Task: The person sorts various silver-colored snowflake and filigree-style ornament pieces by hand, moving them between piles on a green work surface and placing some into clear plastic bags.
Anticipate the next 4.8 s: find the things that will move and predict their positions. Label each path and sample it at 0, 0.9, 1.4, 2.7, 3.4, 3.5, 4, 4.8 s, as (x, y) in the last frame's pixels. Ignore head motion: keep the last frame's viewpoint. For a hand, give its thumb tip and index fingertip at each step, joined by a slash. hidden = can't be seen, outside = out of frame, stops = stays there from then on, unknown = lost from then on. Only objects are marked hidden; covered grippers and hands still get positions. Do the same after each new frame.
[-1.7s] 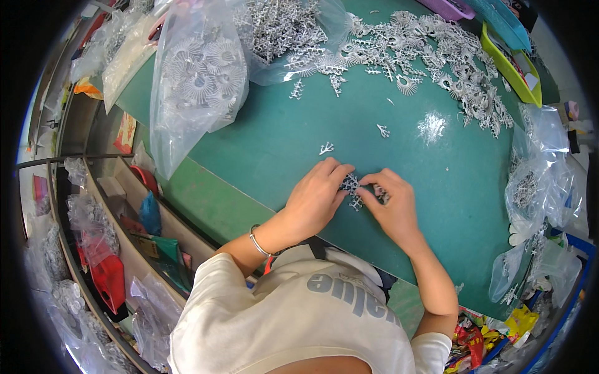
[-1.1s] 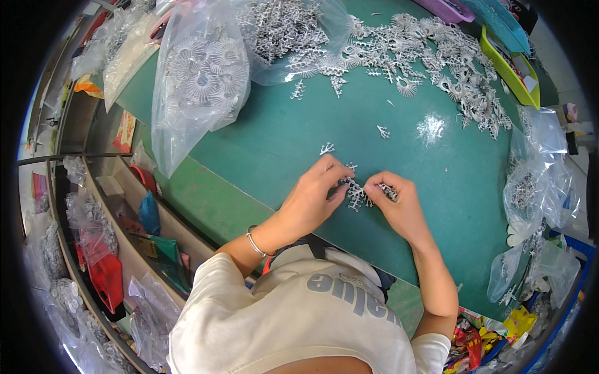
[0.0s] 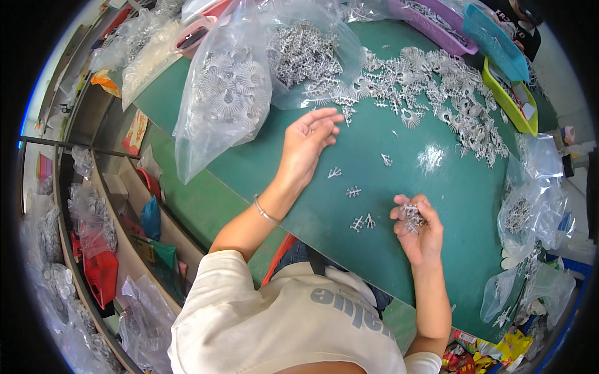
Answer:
bunch of small silver branch pieces: (411, 217) (405, 222) (401, 225) (470, 293) hidden hidden hidden hidden
small silver twig piece: (335, 172) (335, 172) (335, 172) (335, 172) (335, 172) (335, 172) (335, 172) (359, 218)
left hand: (332, 121)/(334, 111) (335, 178)/(346, 173) (362, 216)/(371, 200) (344, 194)/(354, 176) unknown
right hand: (422, 198)/(415, 206) (358, 233)/(359, 221) (409, 213)/(402, 208) (482, 288)/(485, 281) (524, 219)/(522, 211) (519, 215)/(519, 212) (504, 216)/(517, 213) (349, 252)/(351, 223)

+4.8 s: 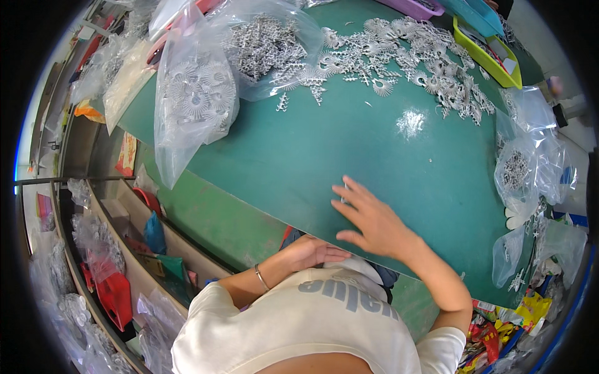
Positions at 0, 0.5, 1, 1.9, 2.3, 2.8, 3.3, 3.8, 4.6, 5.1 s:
small silver twig piece: (343, 195) (338, 208) (331, 222) hidden hidden hidden hidden hidden hidden hidden
left hand: (334, 235)/(346, 240) (334, 245)/(341, 252) (336, 199)/(351, 196) (444, 224)/(459, 209) (397, 129)/(403, 108) (371, 70)/(361, 56) (371, 154)/(380, 139) (356, 109)/(351, 96) (374, 136)/(378, 128) (392, 141)/(387, 137)
right hand: (340, 233)/(337, 202) (350, 265)/(342, 259) (403, 241)/(403, 230) (507, 271)/(506, 255) (480, 243)/(483, 226) (444, 87)/(458, 81) (419, 162)/(428, 141) (477, 176)/(478, 165) (436, 169)/(442, 167) (418, 157)/(423, 154)

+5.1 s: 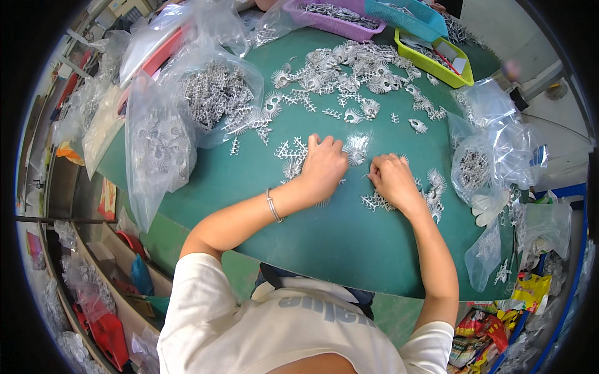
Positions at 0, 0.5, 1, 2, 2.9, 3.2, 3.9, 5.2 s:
left hand: (343, 167)/(337, 163) (345, 165)/(341, 166) (342, 174)/(352, 162) (335, 70)/(318, 49) (298, 60)/(292, 56) (298, 57)/(291, 51) (317, 40)/(309, 40) outside
right hand: (370, 177)/(375, 174) (390, 158)/(382, 157) (367, 154)/(353, 158) (363, 64)/(373, 56) (387, 136)/(383, 129) (406, 171)/(403, 163) (426, 191)/(423, 186) (431, 190)/(429, 184)

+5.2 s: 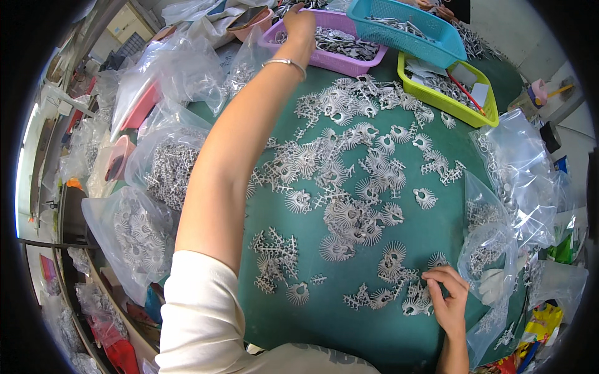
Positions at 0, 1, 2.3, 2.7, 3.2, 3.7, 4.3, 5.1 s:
silver fishbone branch piece: (357, 298) hidden (360, 326) (360, 321) (332, 342) (327, 341) (327, 347) (321, 359)
silver fan-shaped filigree ornament: hidden hidden (275, 304) (283, 319) (303, 334) hidden hidden hidden
left hand: (315, 14)/(311, 11) (308, 288)/(310, 282) (267, 302)/(280, 291) (277, 315)/(289, 308) (297, 332)/(309, 324) (308, 337)/(315, 328) (311, 346)/(315, 341) (305, 352)/(306, 353)
right hand: (429, 281)/(427, 275) (355, 309)/(342, 294) (367, 328)/(371, 316) (371, 321)/(377, 313) (331, 343)/(337, 328) (331, 344)/(331, 330) (343, 347)/(341, 349) (341, 354)/(340, 363)

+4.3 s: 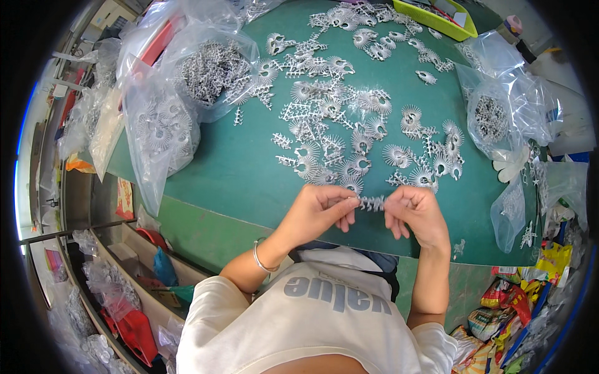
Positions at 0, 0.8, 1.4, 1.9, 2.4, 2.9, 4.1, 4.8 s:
silver fishbone branch piece: (372, 203) (370, 211) (370, 218) (370, 215) (372, 212) (365, 213) (351, 185) (380, 217)
left hand: (353, 207)/(357, 203) (350, 207)/(350, 214) (344, 209)/(347, 215) (349, 199)/(358, 207) (353, 202)/(365, 203) (352, 213)/(360, 203) (347, 191)/(355, 179) (374, 204)/(388, 207)
right hand: (386, 205)/(385, 210) (389, 204)/(388, 221) (387, 215)/(390, 223) (386, 213)/(389, 224) (387, 211)/(392, 221) (384, 218)/(379, 230) (408, 186)/(413, 181) (397, 220)/(400, 210)

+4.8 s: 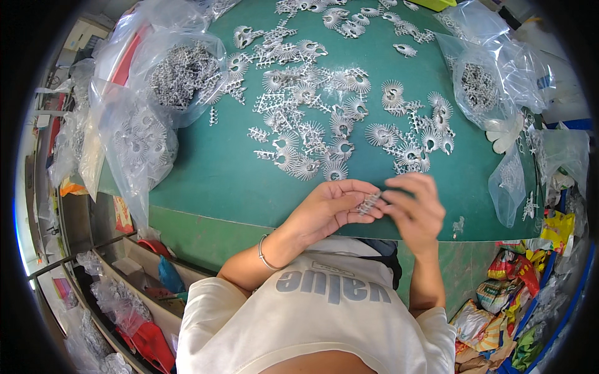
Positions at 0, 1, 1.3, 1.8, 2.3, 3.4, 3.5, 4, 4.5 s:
short silver branch piece: hidden (458, 179) (434, 188) (416, 199) (412, 182) hidden hidden hidden hidden
silver fishbone branch piece: hidden (434, 185) (434, 185) (434, 185) hidden (395, 189) (395, 190) (382, 187) (357, 164)
silver fan-shaped filigree ornament: hidden (430, 163) (430, 163) (430, 163) (430, 163) (430, 163) (430, 163) (430, 163) (433, 180)
left hand: (360, 189)/(377, 190) (378, 162)/(383, 152) (402, 193)/(406, 179) (405, 194)/(412, 194) (381, 170)/(388, 164) (390, 195)/(395, 175) (390, 196)/(395, 176) (372, 180)/(386, 172) (344, 168)/(358, 155)
right hand: (388, 204)/(389, 192) (465, 180)/(466, 180) (443, 187)/(443, 181) (424, 200)/(424, 198) (423, 183)/(425, 179) (407, 200)/(416, 190) (408, 201)/(416, 190) (410, 204)/(415, 190) (440, 163)/(442, 165)

